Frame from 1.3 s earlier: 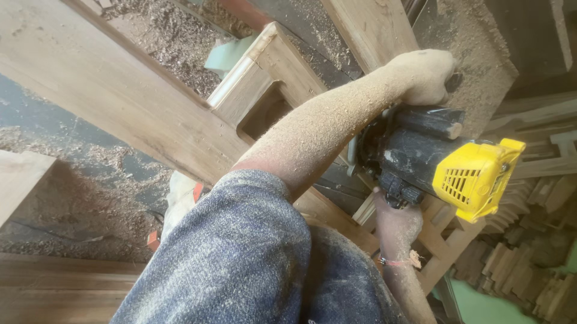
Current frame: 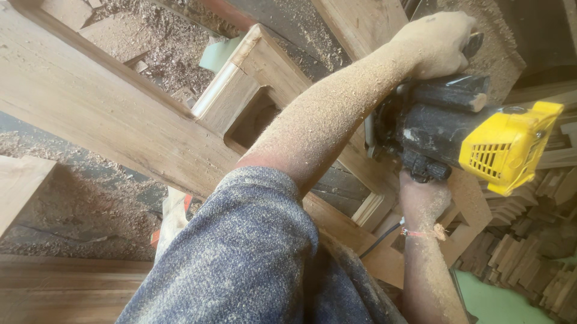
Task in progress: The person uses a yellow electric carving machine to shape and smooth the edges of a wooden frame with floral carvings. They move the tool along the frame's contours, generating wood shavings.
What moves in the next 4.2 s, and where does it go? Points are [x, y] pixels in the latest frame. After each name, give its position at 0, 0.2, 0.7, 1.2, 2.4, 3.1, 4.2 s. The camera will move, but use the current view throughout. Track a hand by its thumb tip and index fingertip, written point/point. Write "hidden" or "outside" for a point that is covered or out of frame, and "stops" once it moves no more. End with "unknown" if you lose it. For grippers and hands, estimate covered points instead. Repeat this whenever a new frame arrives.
yellow and black electric router: [462, 138] [461, 135] [451, 129] [446, 131] [451, 134] [443, 131] [409, 156]
left hand: [462, 66]/[465, 42] [461, 64]/[466, 38] [443, 62]/[441, 45] [435, 71]/[427, 66] [425, 98]/[428, 56] [419, 94]/[412, 71] [392, 120]/[389, 93]
right hand: [407, 172]/[417, 174] [408, 170]/[422, 169] [420, 160]/[435, 155] [425, 152]/[440, 150] [419, 146]/[481, 122] [422, 150]/[451, 137] [397, 177]/[421, 164]

